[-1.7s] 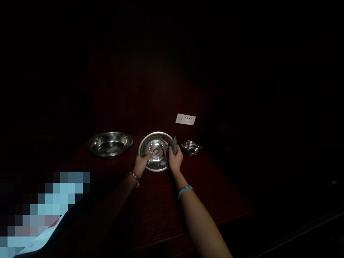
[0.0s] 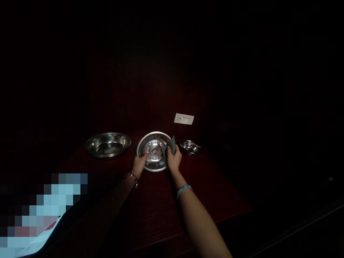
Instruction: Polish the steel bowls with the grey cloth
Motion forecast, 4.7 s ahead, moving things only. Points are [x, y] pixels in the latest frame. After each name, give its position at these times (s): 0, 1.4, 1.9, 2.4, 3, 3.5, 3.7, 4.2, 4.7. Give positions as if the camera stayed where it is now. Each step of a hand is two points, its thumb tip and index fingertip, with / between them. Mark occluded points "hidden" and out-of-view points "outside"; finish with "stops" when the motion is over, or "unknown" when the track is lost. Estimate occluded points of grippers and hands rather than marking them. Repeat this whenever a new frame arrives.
medium steel bowl with sticker: [154, 151] [155, 150] [152, 148] [151, 143] [160, 150] stops
grey cloth: [169, 147] [169, 147] [174, 152] [162, 169] stops
left hand: [148, 152]/[147, 152] [148, 151]/[146, 151] [141, 148]/[145, 148] [142, 146]/[147, 144] [150, 152]/[155, 150] [151, 151]/[155, 150] [151, 151]/[157, 151] [150, 149]/[154, 147] [154, 149]/[152, 146]
right hand: [169, 146]/[169, 147] [169, 146]/[169, 147] [180, 145]/[175, 148] [170, 148]/[167, 149] [181, 154]/[184, 148] [195, 151]/[202, 155] [192, 153]/[195, 153] [200, 157]/[201, 153] [199, 151]/[196, 147]

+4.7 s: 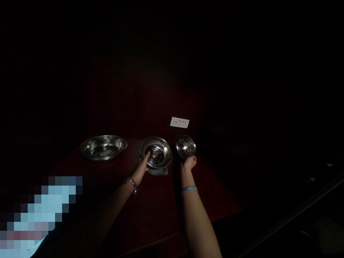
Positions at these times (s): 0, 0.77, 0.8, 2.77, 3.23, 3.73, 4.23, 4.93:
medium steel bowl with sticker: [156, 153] [156, 157] [155, 157] [157, 152] [175, 149] [180, 149] [184, 149] [186, 149]
small steel bowl: [186, 147] [163, 150] [164, 151] [158, 151] [175, 149] [180, 148] [184, 148] [186, 148]
left hand: [150, 152]/[148, 149] [152, 150]/[147, 147] [152, 150]/[147, 147] [145, 149]/[150, 150] [148, 153]/[151, 151] [150, 154]/[153, 154] [150, 154]/[153, 154] [146, 152]/[148, 148]
right hand: [194, 154]/[191, 149] [177, 145]/[175, 143] [177, 145]/[175, 143] [168, 149]/[164, 151] [183, 152]/[183, 150] unknown

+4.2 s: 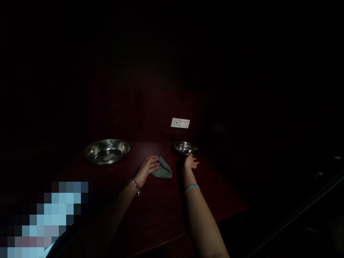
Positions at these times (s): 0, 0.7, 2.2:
large steel bowl: [107, 152] [107, 152] [151, 172]
left hand: [152, 156]/[155, 156] [148, 155]/[150, 150] [142, 199]/[147, 183]
right hand: [190, 152]/[192, 153] [186, 154]/[193, 152] [167, 176]/[167, 173]

